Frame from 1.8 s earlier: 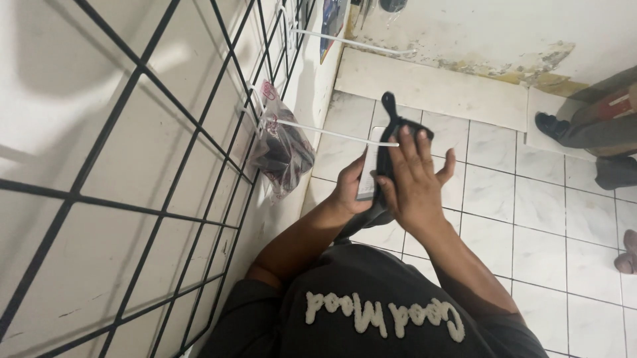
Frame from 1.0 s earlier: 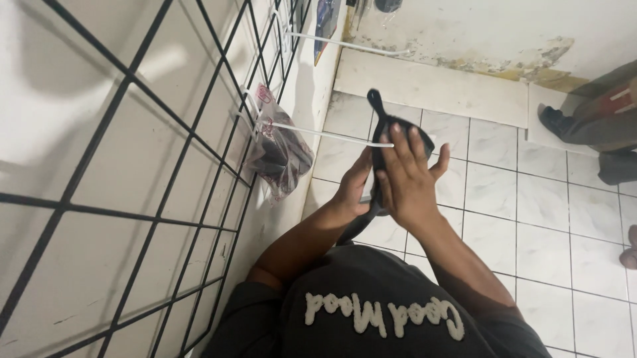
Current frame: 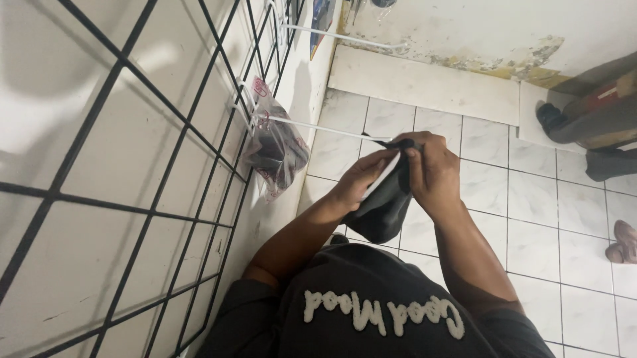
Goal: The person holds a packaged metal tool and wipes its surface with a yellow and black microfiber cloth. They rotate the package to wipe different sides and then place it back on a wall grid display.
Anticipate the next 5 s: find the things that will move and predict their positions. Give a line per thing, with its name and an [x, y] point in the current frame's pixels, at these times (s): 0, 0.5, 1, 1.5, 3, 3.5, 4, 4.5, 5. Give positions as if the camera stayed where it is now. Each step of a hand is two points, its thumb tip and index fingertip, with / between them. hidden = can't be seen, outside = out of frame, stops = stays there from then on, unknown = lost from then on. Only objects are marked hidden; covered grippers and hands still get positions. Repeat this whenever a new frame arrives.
blue OSK brake pad package: [381, 177] [381, 171] [378, 171] [381, 171] [375, 168] [378, 166] [361, 149] [373, 136] [378, 137]
black and yellow microfiber cloth: [385, 203] [385, 205] [396, 196] [399, 203] [391, 203] [392, 197] [378, 155] [371, 176] [371, 177]
left hand: [382, 164]/[398, 153] [375, 160]/[393, 146] [370, 159]/[390, 143] [368, 158]/[387, 143] [362, 155]/[389, 142] [366, 158]/[398, 148] [364, 150]/[401, 144] [353, 142]/[395, 140] [341, 120]/[400, 128]
right hand: [402, 146]/[402, 148] [404, 142]/[407, 141] [411, 147]/[413, 148] [417, 150]/[412, 151] [426, 145]/[409, 153] [422, 144]/[418, 131] [356, 182]/[374, 139] [342, 215]/[346, 172] [358, 199]/[347, 181]

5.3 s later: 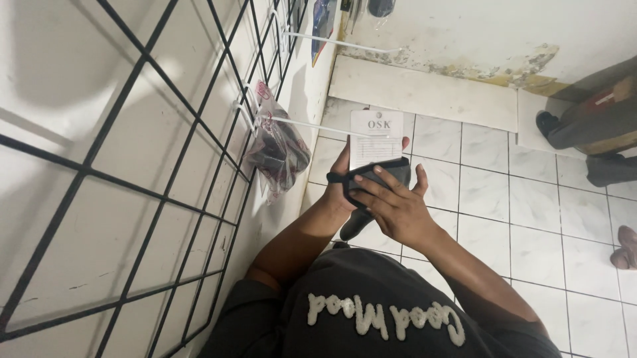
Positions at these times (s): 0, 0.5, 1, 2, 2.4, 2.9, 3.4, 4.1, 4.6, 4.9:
blue OSK brake pad package: [376, 145] [366, 144] [360, 144] [369, 147] [360, 148] [377, 147] [377, 154] [382, 148] [383, 151] [390, 151]
black and yellow microfiber cloth: [372, 187] [372, 197] [366, 199] [367, 199] [379, 196] [388, 197] [368, 194] [368, 187] [360, 191] [355, 193]
left hand: [353, 139]/[387, 128] [338, 132]/[382, 124] [327, 133]/[369, 118] [335, 138]/[384, 132] [347, 155]/[364, 135] [383, 152]/[351, 120] [342, 148]/[387, 133] [330, 149]/[378, 140] [331, 147]/[376, 150] [330, 146]/[377, 147]
right hand: [363, 204]/[351, 192] [387, 198]/[373, 184] [380, 203]/[366, 188] [387, 199]/[369, 197] [392, 189]/[388, 163] [411, 167]/[420, 153] [373, 218]/[367, 204] [345, 227]/[347, 191] stops

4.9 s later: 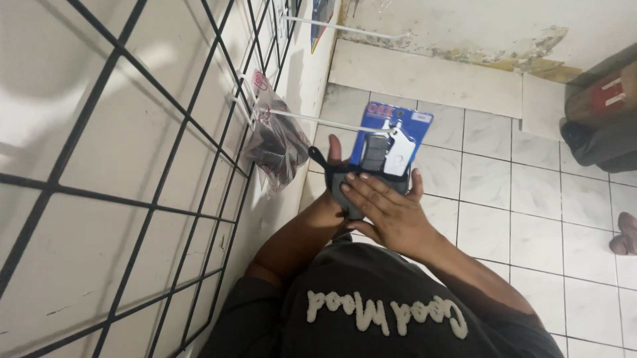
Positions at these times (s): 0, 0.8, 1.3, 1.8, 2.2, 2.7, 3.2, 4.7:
blue OSK brake pad package: [391, 144] [374, 139] [383, 144] [386, 145] [388, 151] [369, 140] [372, 146] [386, 154]
black and yellow microfiber cloth: [354, 189] [354, 192] [349, 194] [346, 195] [347, 195] [357, 197] [358, 198] [356, 203]
left hand: [328, 138]/[378, 140] [315, 122]/[395, 130] [316, 124]/[393, 133] [326, 133]/[384, 135] [328, 134]/[390, 134] [314, 136]/[372, 130] [315, 135]/[384, 131] [344, 148]/[392, 140]
right hand: [348, 222]/[345, 188] [363, 221]/[358, 193] [356, 222]/[349, 191] [353, 221]/[346, 192] [345, 224]/[337, 195] [370, 219]/[365, 191] [366, 218]/[363, 195] [354, 218]/[345, 196]

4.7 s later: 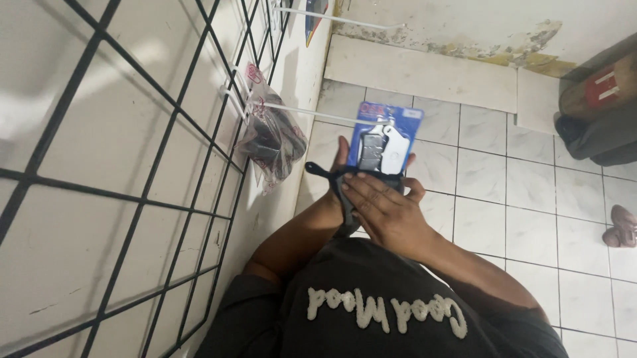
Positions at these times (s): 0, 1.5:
blue OSK brake pad package: [384, 144] [369, 153]
black and yellow microfiber cloth: [353, 194] [391, 175]
left hand: [341, 139]/[390, 130] [352, 167]/[372, 150]
right hand: [352, 209]/[342, 187] [397, 187]/[406, 136]

